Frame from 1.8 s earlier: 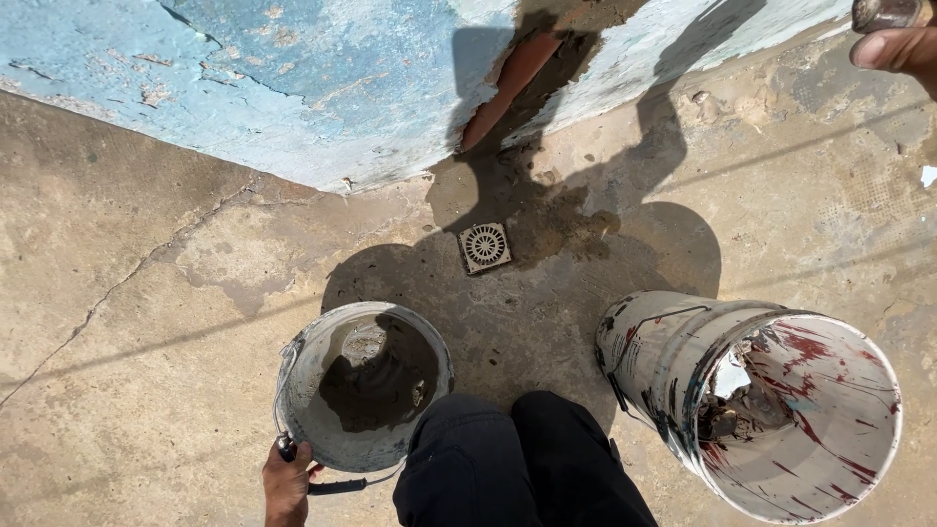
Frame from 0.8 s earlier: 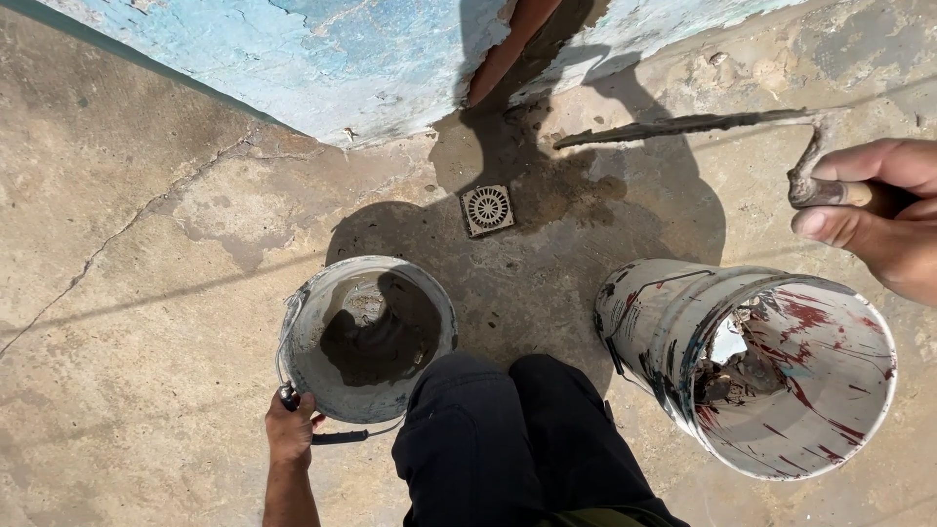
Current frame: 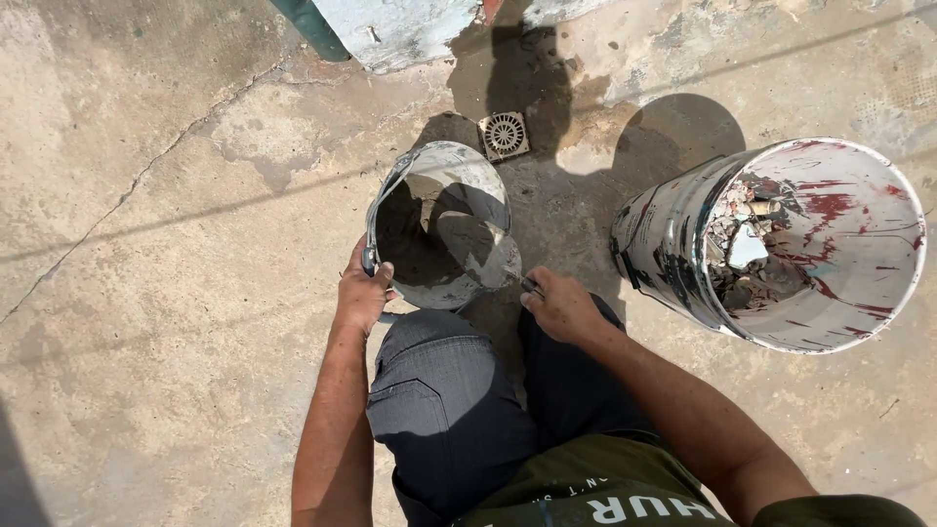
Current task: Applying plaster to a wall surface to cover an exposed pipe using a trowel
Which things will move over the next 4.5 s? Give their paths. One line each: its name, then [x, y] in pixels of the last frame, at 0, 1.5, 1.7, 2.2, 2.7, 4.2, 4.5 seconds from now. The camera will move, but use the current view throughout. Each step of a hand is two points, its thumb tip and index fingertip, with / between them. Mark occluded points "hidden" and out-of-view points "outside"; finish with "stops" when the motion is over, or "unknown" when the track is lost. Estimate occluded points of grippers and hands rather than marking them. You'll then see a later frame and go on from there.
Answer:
gray mortar bucket: [441, 225] [447, 222] [445, 228] [443, 231] [443, 230] [387, 243] [387, 250]
wooden-handled metal trowel: [483, 246] [487, 243] [489, 227] [477, 216] [466, 235] outside outside
left hand: [390, 263]/[369, 237] [409, 255]/[388, 227] [411, 259]/[390, 228] [415, 259]/[393, 226] [408, 264]/[386, 231] [334, 290]/[332, 291] [335, 292]/[332, 295]
right hand: [527, 297]/[531, 283] [524, 291]/[537, 285] [529, 274]/[537, 272] [508, 219]/[509, 214] [488, 219]/[488, 219] [677, 9]/outside outside

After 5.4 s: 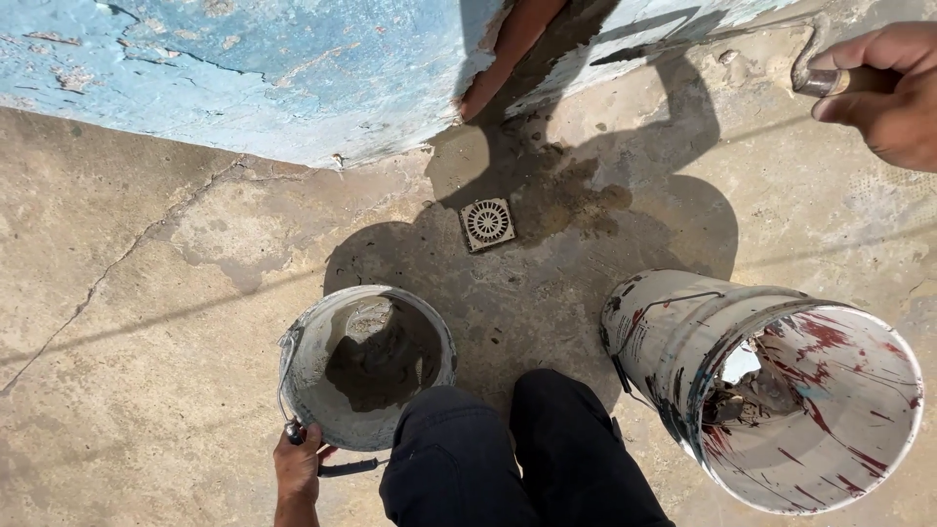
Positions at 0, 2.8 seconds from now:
right hand: [809, 103]/[816, 62] outside

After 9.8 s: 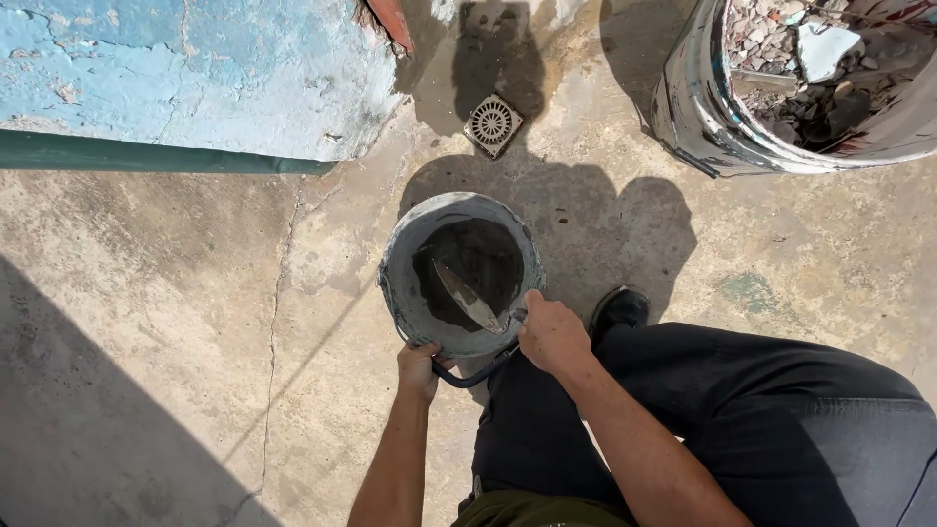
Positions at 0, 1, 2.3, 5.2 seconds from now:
gray mortar bucket: [463, 275] [490, 267] [478, 259] [428, 256]
wooden-handled metal trowel: [477, 305] [535, 239] [503, 300] [362, 31]
left hand: [439, 341]/[430, 332] [463, 302]/[443, 259] [436, 297]/[422, 274] outside
right hand: [525, 327]/[533, 315] [565, 237]/[567, 228] [533, 302]/[542, 298] [357, 90]/[382, 69]

